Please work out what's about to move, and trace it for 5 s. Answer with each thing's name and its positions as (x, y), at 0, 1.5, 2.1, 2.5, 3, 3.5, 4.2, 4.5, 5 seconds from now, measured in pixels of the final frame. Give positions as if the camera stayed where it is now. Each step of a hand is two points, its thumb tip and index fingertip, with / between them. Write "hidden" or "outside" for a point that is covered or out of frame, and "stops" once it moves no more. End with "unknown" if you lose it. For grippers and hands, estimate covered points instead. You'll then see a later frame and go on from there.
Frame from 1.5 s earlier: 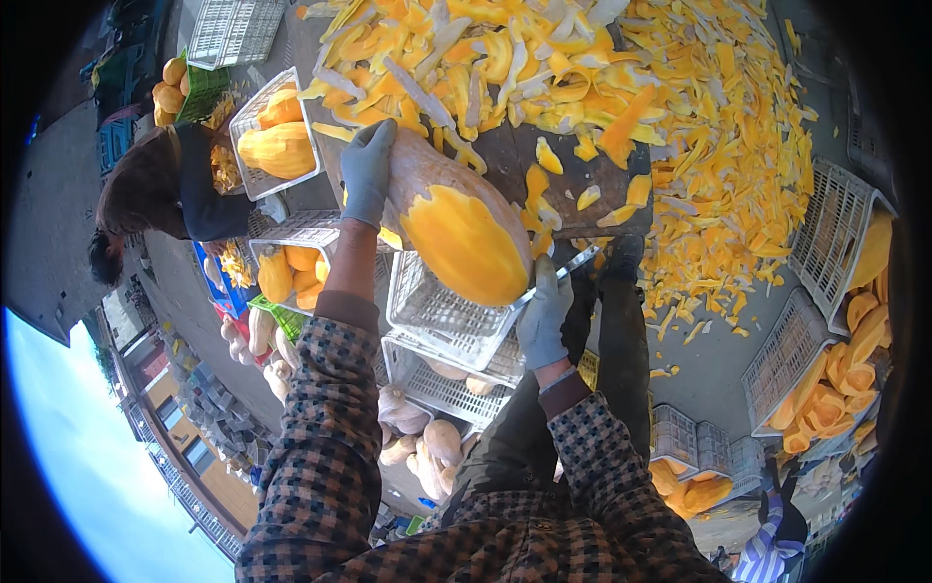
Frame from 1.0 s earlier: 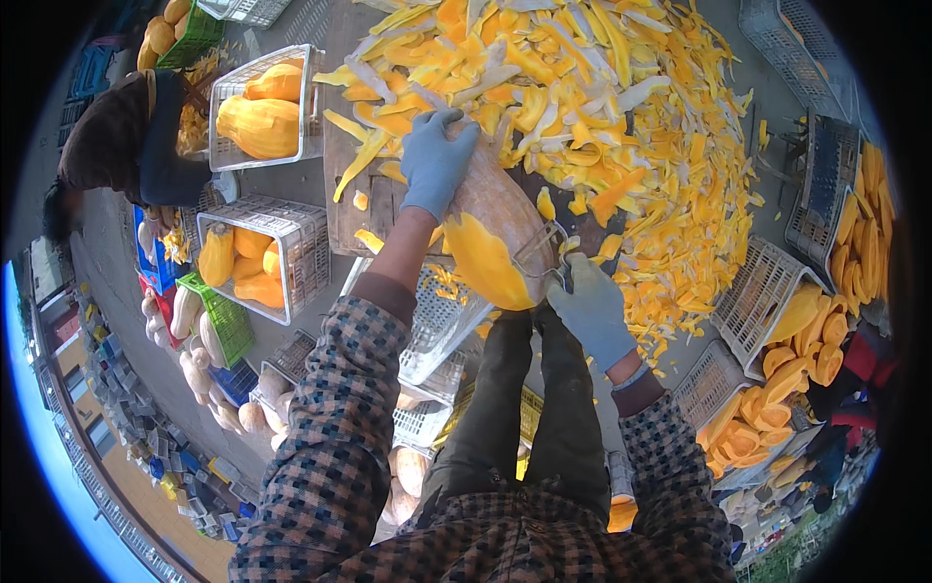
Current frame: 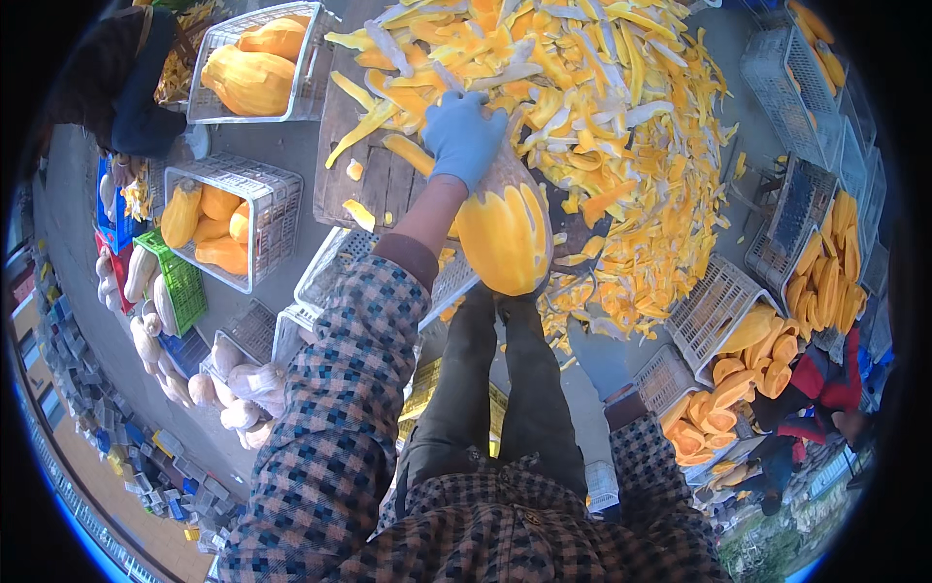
large butternut squash: (497, 213) (472, 212) (466, 216) (468, 213) (469, 219) (468, 219) (470, 217) (466, 214) (446, 219)
metal Y-shaped peeler: hidden (527, 313) (511, 277) (481, 214) (496, 278) (512, 318) (533, 323) (483, 214) (452, 209)
left hand: (499, 114)/(483, 100) (470, 109)/(456, 95) (475, 128)/(449, 111) (479, 124)/(454, 111) (482, 124)/(456, 108) (478, 121)/(449, 104) (477, 123)/(450, 110) (476, 125)/(450, 110) (442, 130)/(428, 116)
right hand: (562, 302)/(573, 295) (511, 324)/(521, 324) (512, 297)/(525, 291) (509, 260)/(523, 254) (510, 305)/(523, 298) (506, 329)/(518, 327) (535, 329)/(546, 324) (506, 252)/(520, 249) (482, 242)/(498, 239)

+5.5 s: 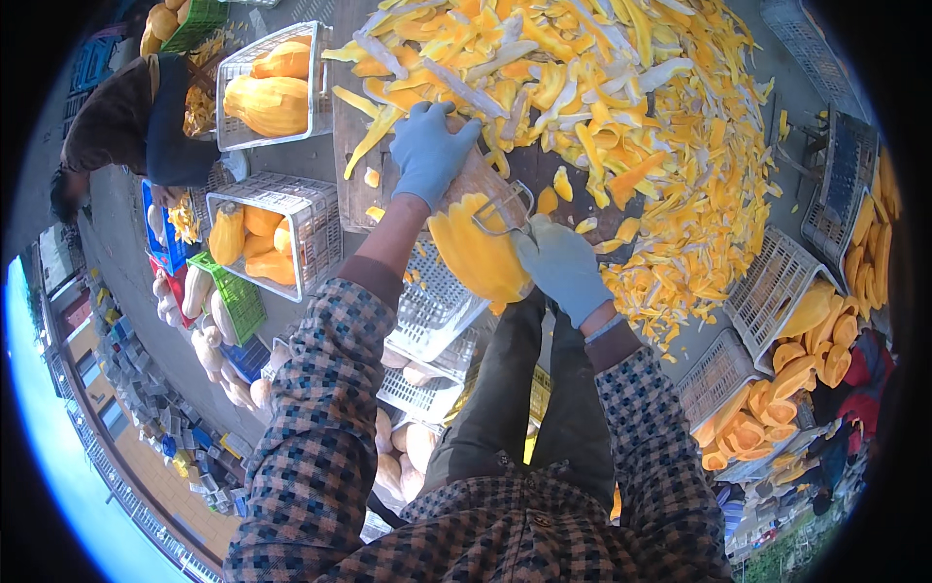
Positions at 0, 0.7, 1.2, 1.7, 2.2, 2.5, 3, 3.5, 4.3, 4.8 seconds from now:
large butternut squash: (475, 219) (469, 227) (478, 198) (472, 208) (471, 213) (474, 212) (481, 210) (480, 213) (469, 218) (469, 219)
metal Y-shaped peeler: (505, 213) (549, 354) (576, 286) (583, 278) (547, 267) (595, 278) (596, 284) (590, 271) (483, 189) (486, 197)
left hand: (466, 125)/(447, 114) (459, 131)/(444, 118) (423, 112)/(412, 107) (414, 122)/(406, 117) (411, 127)/(401, 121) (418, 127)/(406, 122) (433, 124)/(416, 119) (435, 125)/(421, 119) (418, 136)/(407, 126) (414, 136)/(405, 126)
right hand: (526, 256)/(542, 257) (546, 354)/(558, 354) (574, 304)/(586, 300) (580, 285)/(591, 276) (557, 284)/(568, 272) (592, 294)/(603, 282) (585, 284)/(600, 287) (592, 283)/(611, 279) (525, 217)/(538, 209) (527, 226)/(545, 223)

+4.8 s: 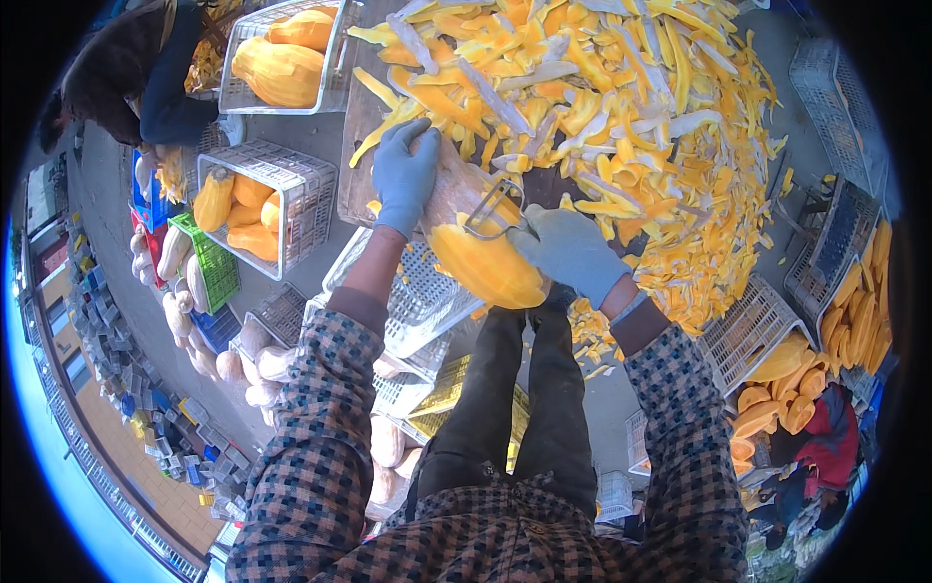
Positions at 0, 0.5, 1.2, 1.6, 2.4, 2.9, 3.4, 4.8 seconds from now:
large butternut squash: (473, 230) (472, 232) (472, 230) (478, 224) (459, 227) (435, 223) (419, 231) (447, 225)
metal Y-shaped peeler: (495, 211) (511, 219) (570, 331) (528, 280) (513, 283) (507, 300) (477, 307) (535, 323)
left hand: (433, 136)/(424, 123) (428, 136)/(422, 125) (427, 132)/(419, 124) (436, 127)/(425, 119) (410, 122)/(406, 117) (393, 113)/(395, 110) (404, 112)/(405, 107) (416, 115)/(411, 112)
right hand: (532, 247)/(548, 246) (544, 257)/(554, 258) (572, 336)/(584, 338) (538, 310)/(555, 303) (526, 323)/(537, 323) (506, 327)/(519, 322) (486, 307)/(499, 302) (528, 351)/(540, 361)

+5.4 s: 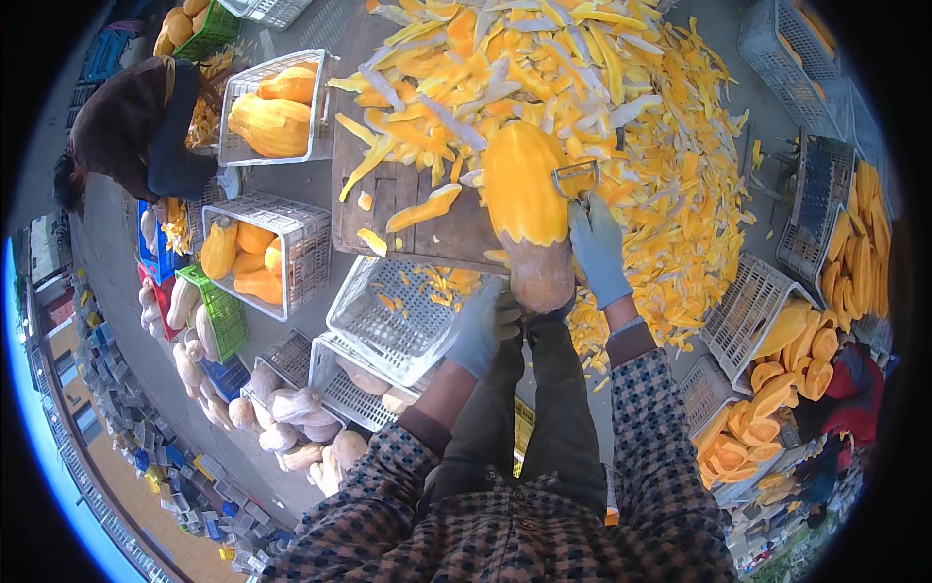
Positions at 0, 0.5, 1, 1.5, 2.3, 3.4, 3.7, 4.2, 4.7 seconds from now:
large butternut squash: (529, 208) (538, 210) (539, 211) (547, 222) (551, 232) (542, 218) (547, 220) (542, 222) (530, 233)
metal Y-shaped peeler: (577, 181) (561, 225) (565, 239) (595, 280) (610, 337) (552, 237) (591, 294) (572, 289) (562, 303)
left hand: (485, 271)/(492, 273) (532, 167)/(520, 150) (535, 170)/(525, 151) (547, 180)/(541, 166) (551, 186)/(546, 172) (541, 171)/(539, 164) (542, 170)/(540, 163) (529, 182)/(533, 169) (533, 194)/(517, 167)
right hand: (571, 208)/(577, 212) (581, 273)/(591, 262) (582, 287)/(592, 278) (593, 305)/(606, 300) (599, 347)/(606, 345) (572, 288)/(584, 285) (595, 318)/(605, 317) (575, 315)/(590, 313) (563, 319)/(579, 319)

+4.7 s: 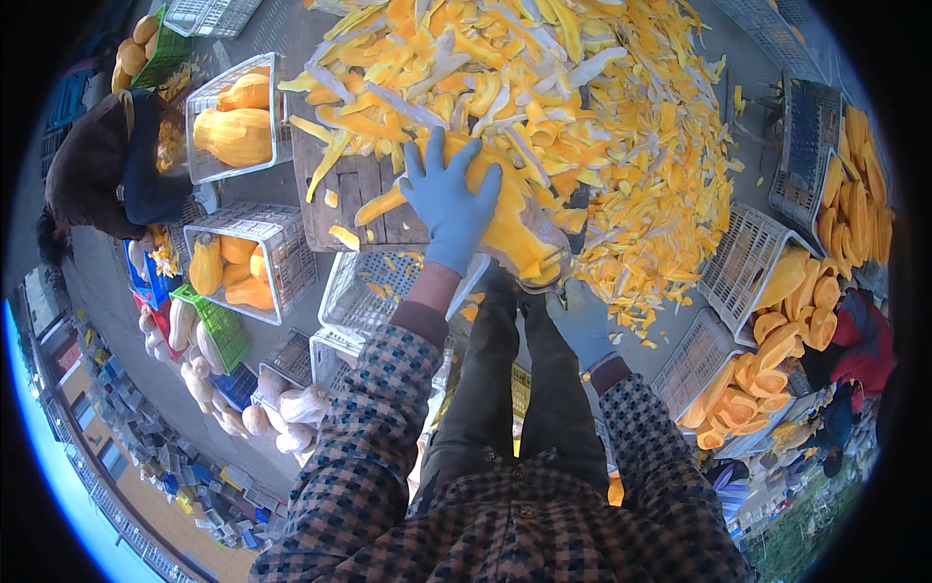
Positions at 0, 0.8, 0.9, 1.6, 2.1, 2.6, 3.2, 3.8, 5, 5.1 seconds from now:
large butternut squash: (498, 208) (498, 207) (498, 210) (499, 211) (495, 212) (487, 214) (469, 215) (472, 218) (487, 229) (480, 228)
metal Y-shaped peeler: (545, 274) (523, 224) (556, 263) (546, 284) (539, 298) (505, 224) (488, 215) (502, 252) (521, 304) (523, 302)
left hand: (496, 167)/(476, 142) (480, 163)/(473, 145) (480, 164)/(475, 146) (478, 166)/(480, 146) (482, 172)/(488, 153) (471, 174)/(459, 152) (451, 180)/(448, 157) (477, 183)/(458, 155) (479, 172)/(455, 144) (466, 179)/(440, 153)
right hand: (548, 291)/(565, 289) (549, 256)/(557, 237) (570, 283)/(579, 267) (579, 313)/(589, 297) (550, 321)/(560, 309) (527, 264)/(537, 249) (506, 250)/(520, 244) (515, 290)/(528, 281) (527, 320)/(539, 314) (532, 315)/(544, 309)

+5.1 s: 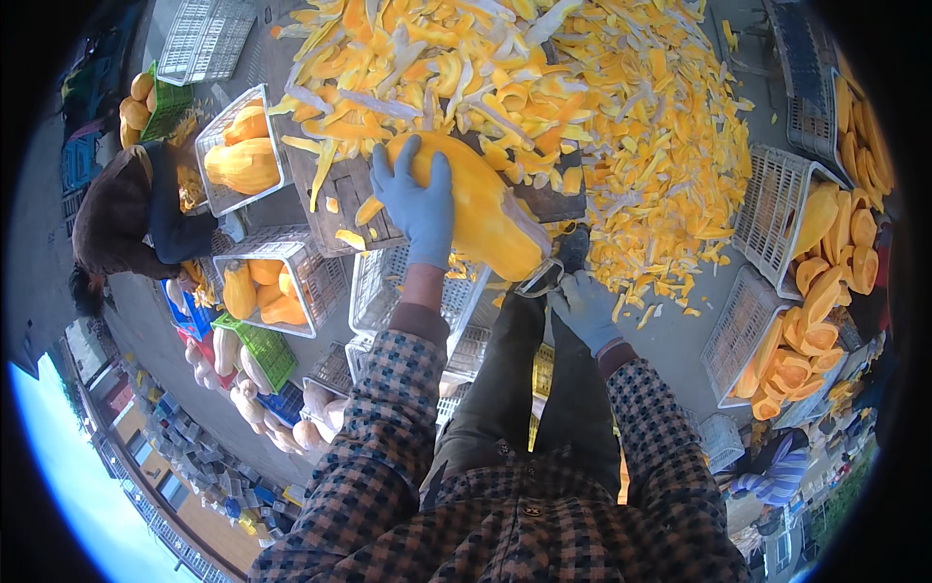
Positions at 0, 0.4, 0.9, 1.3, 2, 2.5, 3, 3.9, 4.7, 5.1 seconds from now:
large butternut squash: (469, 206) (470, 205) (461, 153) (456, 158) (456, 157) (451, 155) (443, 160) (428, 170) (412, 177) (426, 181)
metal Y-shaped peeler: (540, 280) (607, 287) (549, 174) (503, 184) (537, 223) (569, 264) (550, 212) (479, 168) (462, 201) (475, 184)
left hand: (444, 159)/(415, 139) (438, 172)/(397, 154) (431, 99)/(393, 82) (435, 107)/(400, 87) (423, 109)/(405, 94) (414, 99)/(395, 86) (399, 110)/(381, 96) (397, 121)/(364, 110) (382, 143)/(353, 131) (397, 139)/(359, 132)
right hand: (552, 292)/(564, 284) (602, 278)/(599, 283) (547, 192)/(538, 196) (534, 213)/(546, 205) (562, 263)/(576, 259) (562, 268)/(576, 261) (557, 238)/(569, 226) (503, 201)/(509, 183) (506, 225)/(513, 202) (518, 222)/(529, 205)

